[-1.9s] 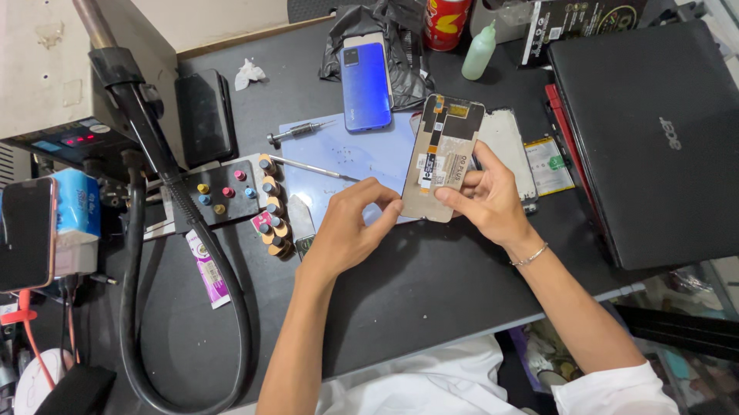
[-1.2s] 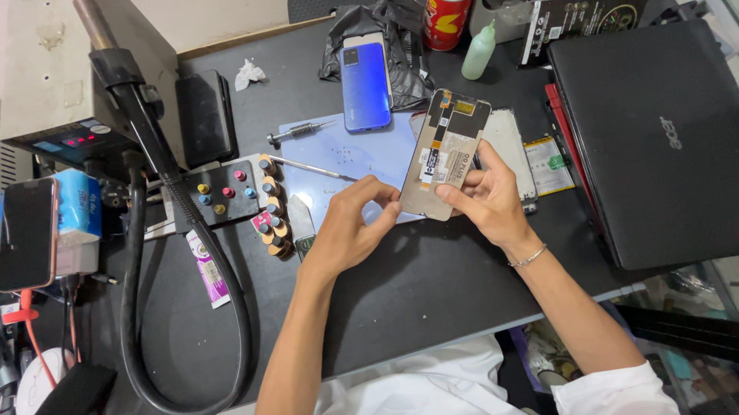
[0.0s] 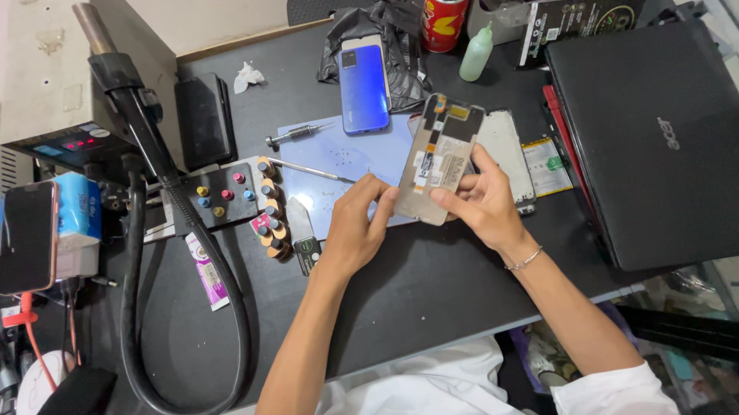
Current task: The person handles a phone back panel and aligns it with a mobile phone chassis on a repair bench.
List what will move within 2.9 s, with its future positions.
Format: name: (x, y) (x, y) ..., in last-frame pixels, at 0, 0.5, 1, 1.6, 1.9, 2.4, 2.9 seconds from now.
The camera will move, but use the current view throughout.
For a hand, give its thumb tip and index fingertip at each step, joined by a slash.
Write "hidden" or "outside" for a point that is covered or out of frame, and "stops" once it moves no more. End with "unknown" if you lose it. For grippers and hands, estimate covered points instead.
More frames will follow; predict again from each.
phone display panel with flex cable: (440, 159) (441, 156) (446, 153) (429, 167) (433, 163) (416, 175) (413, 172)
left hand: (394, 191)/(388, 200) (394, 187)/(391, 188) (400, 197)/(405, 191) (396, 186)/(385, 200) (396, 192)/(391, 198) (391, 187)/(390, 189) (386, 183)/(388, 181)
right hand: (436, 193)/(444, 143) (437, 191)/(448, 140) (440, 185)/(451, 136) (430, 200)/(440, 147) (433, 196)/(441, 146) (432, 191)/(423, 163) (434, 201)/(425, 157)

